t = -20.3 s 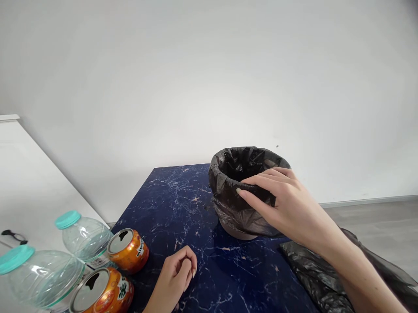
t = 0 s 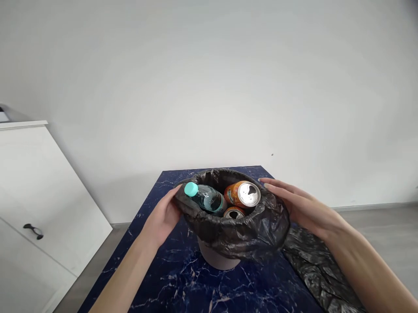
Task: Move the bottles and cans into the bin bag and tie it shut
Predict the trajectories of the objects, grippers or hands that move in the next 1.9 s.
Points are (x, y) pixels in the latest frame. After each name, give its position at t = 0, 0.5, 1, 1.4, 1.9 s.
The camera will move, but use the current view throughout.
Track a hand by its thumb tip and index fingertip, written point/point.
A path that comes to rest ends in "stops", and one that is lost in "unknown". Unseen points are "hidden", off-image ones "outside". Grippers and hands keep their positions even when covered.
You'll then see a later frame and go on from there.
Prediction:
black bin bag: (233, 228) (230, 187) (229, 173) (233, 168) (238, 162)
left hand: (180, 185)/(186, 184) (171, 149)/(161, 156) (166, 136)/(153, 140) (185, 124)/(174, 126) (212, 100)/(196, 105)
right hand: (265, 186)/(259, 182) (280, 156)/(285, 140) (278, 136)/(289, 123) (279, 126)/(292, 121) (273, 121)/(283, 121)

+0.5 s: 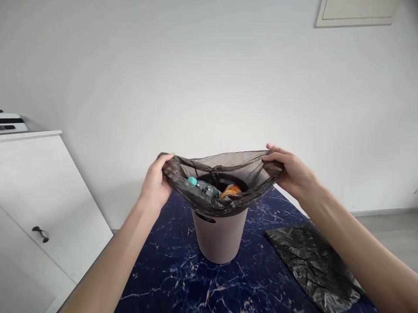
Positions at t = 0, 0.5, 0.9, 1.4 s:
black bin bag: (222, 184) (222, 173) (226, 169) (230, 164)
left hand: (175, 154)/(167, 160) (171, 144)/(161, 147) (186, 134)/(178, 136) (207, 116)/(195, 120)
right hand: (262, 159)/(267, 146) (262, 143)/(271, 132) (263, 134)/(274, 131) (260, 131)/(267, 131)

